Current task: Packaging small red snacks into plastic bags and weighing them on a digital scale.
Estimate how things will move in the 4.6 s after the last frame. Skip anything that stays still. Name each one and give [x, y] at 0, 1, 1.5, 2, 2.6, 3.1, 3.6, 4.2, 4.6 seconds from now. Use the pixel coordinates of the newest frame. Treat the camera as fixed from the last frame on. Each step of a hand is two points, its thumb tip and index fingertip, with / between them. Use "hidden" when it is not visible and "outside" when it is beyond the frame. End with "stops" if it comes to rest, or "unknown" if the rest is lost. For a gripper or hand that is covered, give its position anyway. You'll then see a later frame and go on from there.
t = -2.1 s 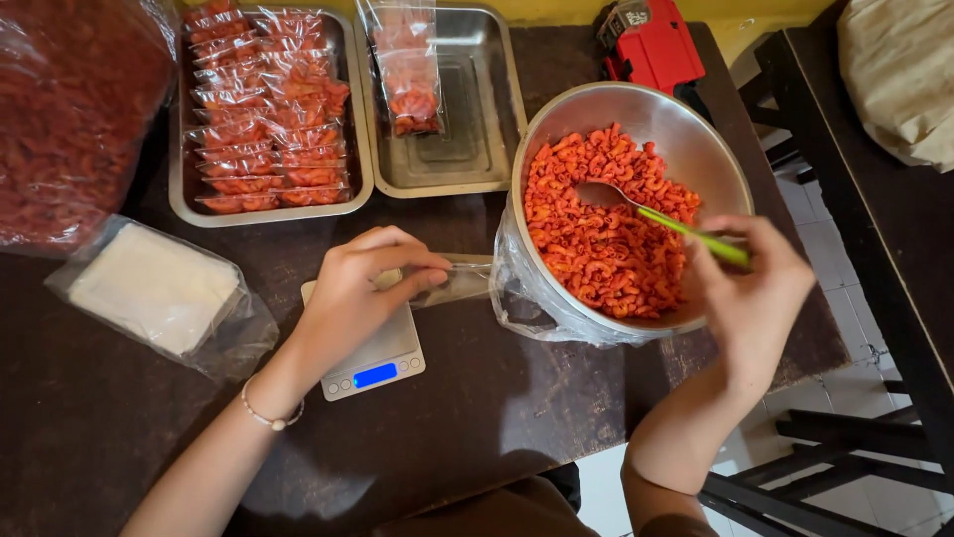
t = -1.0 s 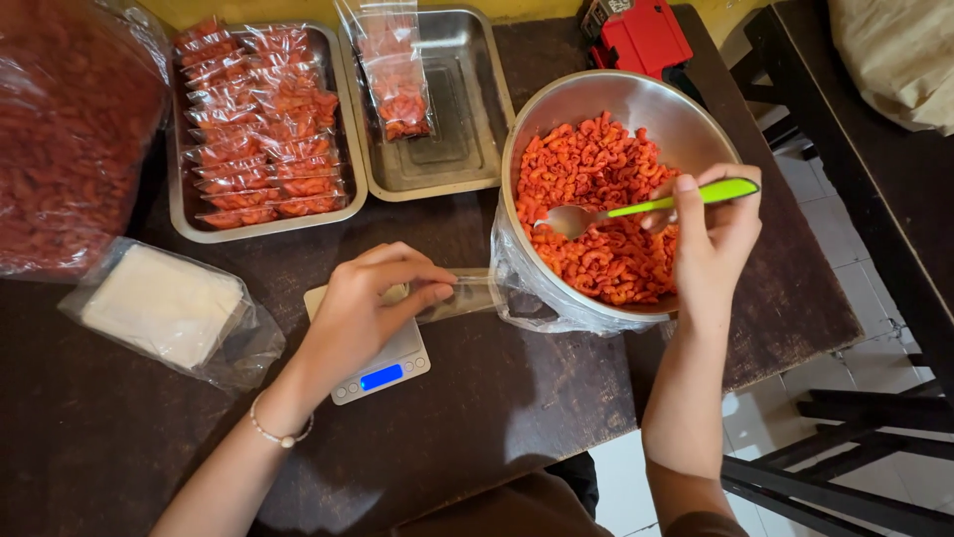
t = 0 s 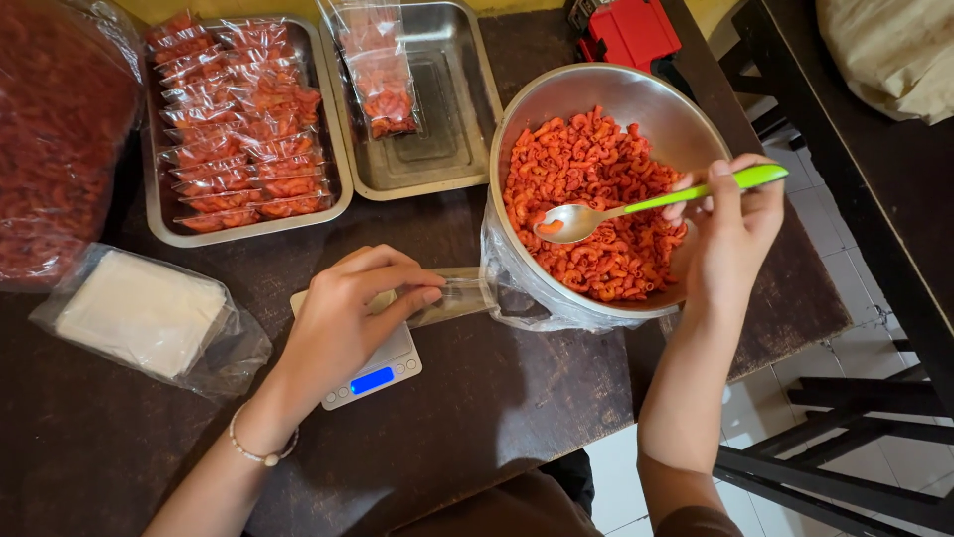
metal spoon with green handle: [653, 203] [637, 206] [642, 205] [645, 211] [641, 211] [667, 206] [583, 246] [515, 283] [515, 282]
small clear plastic bag: [446, 294] [449, 293] [447, 292] [446, 291] [448, 293] [441, 290] [361, 336] [344, 358] [349, 358]
left hand: [435, 296]/[443, 285] [438, 294]/[444, 288] [437, 294]/[443, 288] [437, 294]/[442, 286] [438, 293]/[444, 287] [431, 291]/[439, 282] [346, 334]/[352, 326] [330, 360]/[335, 347] [336, 364]/[343, 350]
right hand: [719, 164]/[728, 166] [692, 166]/[699, 166] [701, 166]/[704, 169] [703, 167]/[706, 169] [700, 170]/[704, 166] [733, 166]/[739, 172] [641, 193]/[645, 197] [560, 221]/[566, 232] [560, 225]/[569, 232]

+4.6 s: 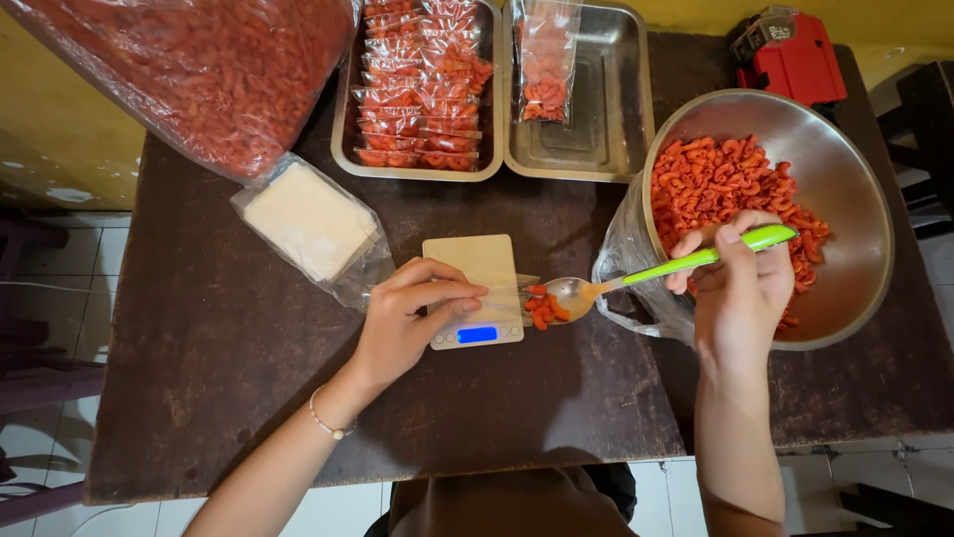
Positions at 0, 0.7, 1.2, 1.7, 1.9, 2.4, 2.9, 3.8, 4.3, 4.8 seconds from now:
metal spoon with green handle: [656, 272] [639, 278] [610, 298] [587, 328] [592, 331] [628, 318] [734, 280] [796, 261] [791, 248] [799, 265]
small clear plastic bag: [486, 300] [490, 303] [498, 310] [494, 304] [490, 298] [486, 293] [490, 288] [500, 287] stops
left hand: [473, 302]/[483, 291] [479, 308]/[489, 294] [493, 313]/[498, 305] [489, 303]/[492, 297] [485, 299]/[488, 293] [476, 295]/[483, 284] [481, 291]/[488, 280] [490, 290]/[493, 281] stops
right hand: [723, 227]/[730, 235] [703, 235]/[714, 240] [647, 273]/[672, 269] [609, 332]/[633, 330] [615, 340]/[643, 338] [678, 336]/[707, 323] [846, 267]/[857, 280] [857, 255]/[865, 259] [865, 238]/[877, 248] [884, 259]/[889, 266]

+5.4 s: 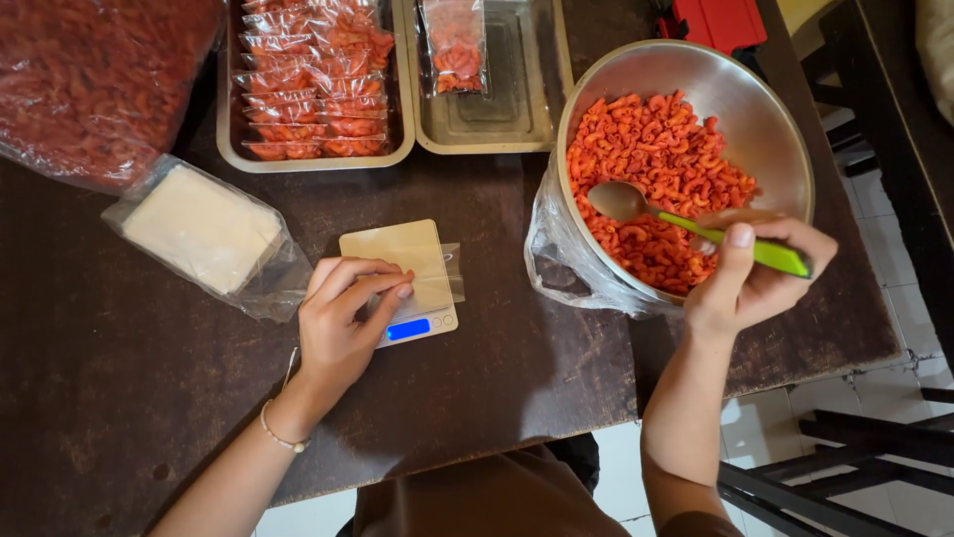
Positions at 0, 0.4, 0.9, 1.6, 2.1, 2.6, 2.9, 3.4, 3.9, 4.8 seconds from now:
metal spoon with green handle: [690, 227] [688, 234] [708, 226] [734, 223] [703, 217] [696, 227] [699, 213] [708, 215] [710, 219] [703, 238]
right hand: [745, 225]/[763, 229] [742, 228]/[760, 234] [786, 194]/[793, 213] [831, 204]/[825, 222] [767, 211]/[792, 212] [754, 212]/[764, 221] [765, 193]/[777, 202] [781, 195]/[780, 209] [787, 196]/[784, 211] [797, 223]/[792, 227]

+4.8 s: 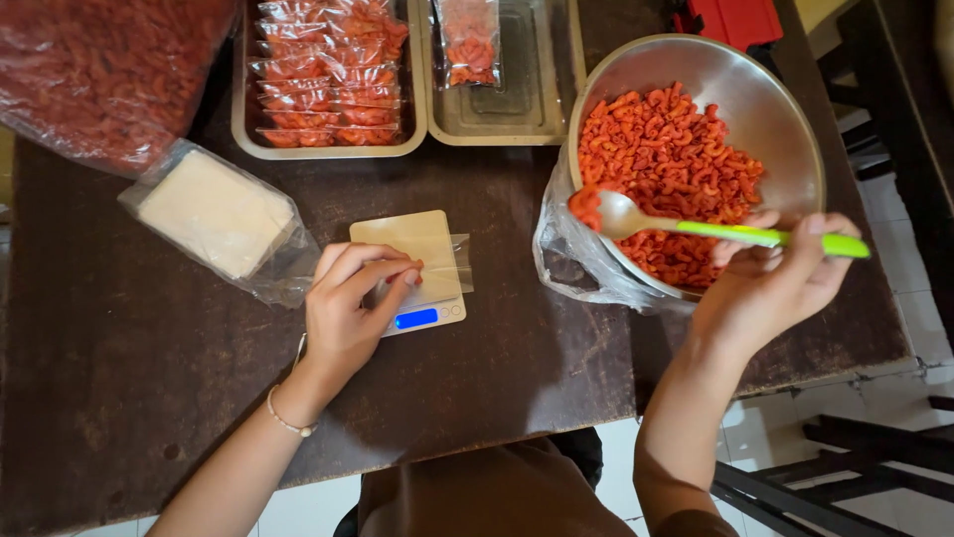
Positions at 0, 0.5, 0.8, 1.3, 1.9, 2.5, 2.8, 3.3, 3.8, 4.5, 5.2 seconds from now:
metal spoon with green handle: [715, 231] [628, 280] [598, 291] [571, 280] [496, 260] [542, 258] [614, 239] [727, 220] [701, 196] [709, 209] [726, 213]
small clear plastic bag: [425, 265] [418, 272] [414, 273] [411, 278] [409, 272] [411, 267] [408, 267] [402, 269] [415, 263] stops
left hand: [413, 271]/[415, 267] [398, 266]/[406, 267] [384, 262]/[391, 260] [368, 263]/[379, 245] [411, 289]/[384, 245] [420, 297]/[393, 243] [407, 279]/[383, 238] [376, 269]/[383, 254] [383, 267]/[393, 260] stops
right hand: [811, 217]/[806, 222] [703, 269]/[708, 283] [666, 286]/[676, 295] [625, 258]/[638, 264] [517, 237]/[542, 233] [578, 232]/[598, 238] [692, 207]/[712, 215] [842, 228]/[814, 232] [764, 198]/[785, 193] [794, 193]/[796, 200] [821, 199]/[817, 205]

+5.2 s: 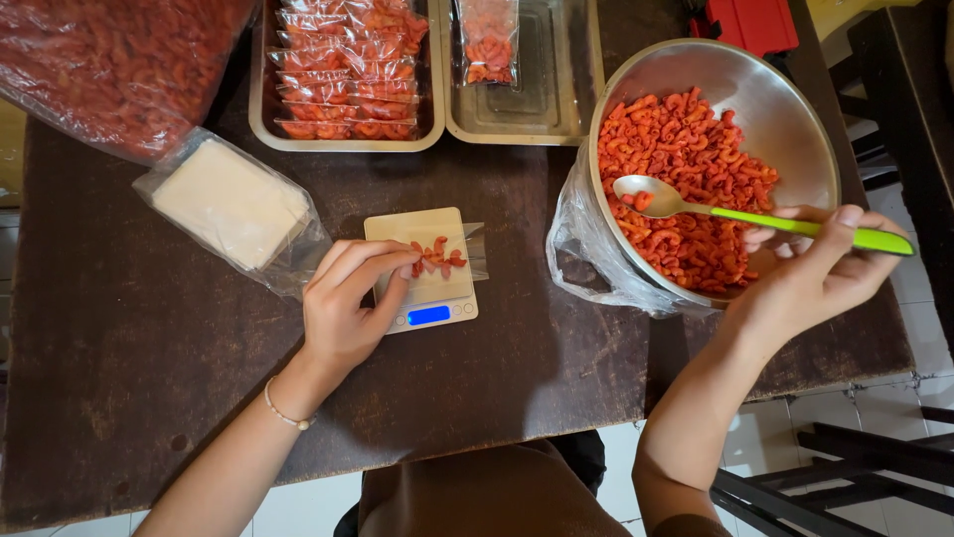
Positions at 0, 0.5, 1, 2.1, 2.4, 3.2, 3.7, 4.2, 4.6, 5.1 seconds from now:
metal spoon with green handle: [750, 219] [713, 255] [614, 274] [553, 281] [566, 283] [550, 282] [596, 286] [734, 261] [715, 225] [685, 226]
left hand: [406, 265]/[414, 258] [404, 260]/[413, 253] [394, 254]/[407, 253] [384, 255]/[383, 238] [384, 255]/[386, 241] [379, 252]/[380, 258] [380, 250]/[385, 242] [381, 251]/[386, 243] [383, 252]/[388, 244] [381, 253]/[389, 250]
right hand: [848, 207]/[843, 214] [828, 249]/[823, 244] [680, 272]/[691, 280] [594, 286]/[610, 290] [608, 281]/[625, 289] [589, 279]/[605, 286] [660, 297]/[672, 294] [840, 300]/[873, 281] [786, 247]/[795, 245] [740, 240]/[750, 238]

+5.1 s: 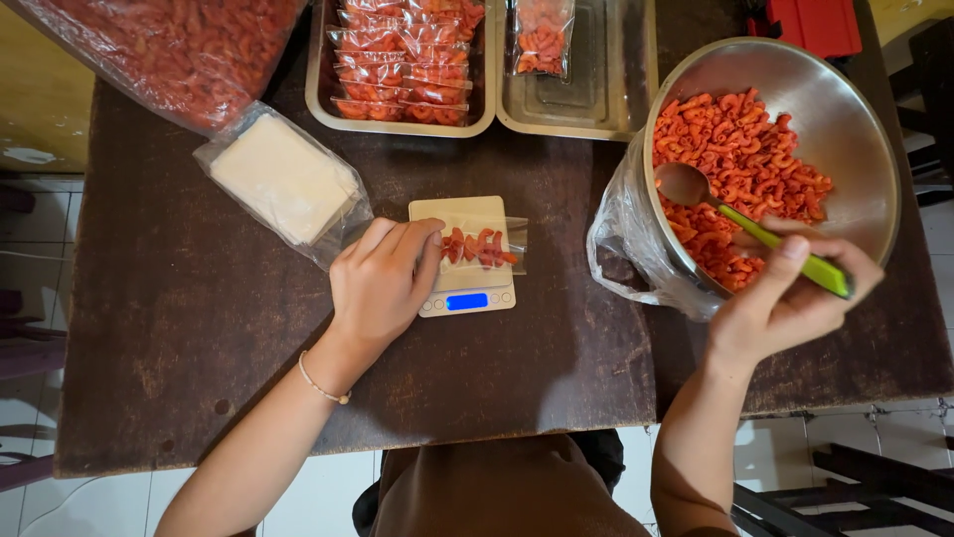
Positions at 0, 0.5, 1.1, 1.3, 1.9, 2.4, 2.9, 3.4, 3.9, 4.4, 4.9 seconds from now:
metal spoon with green handle: [744, 224] [762, 240] [782, 243] [794, 244] [799, 242] [760, 265] [640, 283] [595, 282] [625, 273] [639, 276] [625, 273]
right hand: [804, 241]/[813, 240] [847, 254]/[850, 264] [878, 260]/[873, 272] [883, 263]/[883, 275] [881, 277]/[876, 289] [872, 303]/[865, 298] [702, 285]/[709, 297] [629, 293]/[648, 300] [669, 288]/[689, 295] [695, 292]/[717, 292] [680, 276]/[695, 282]

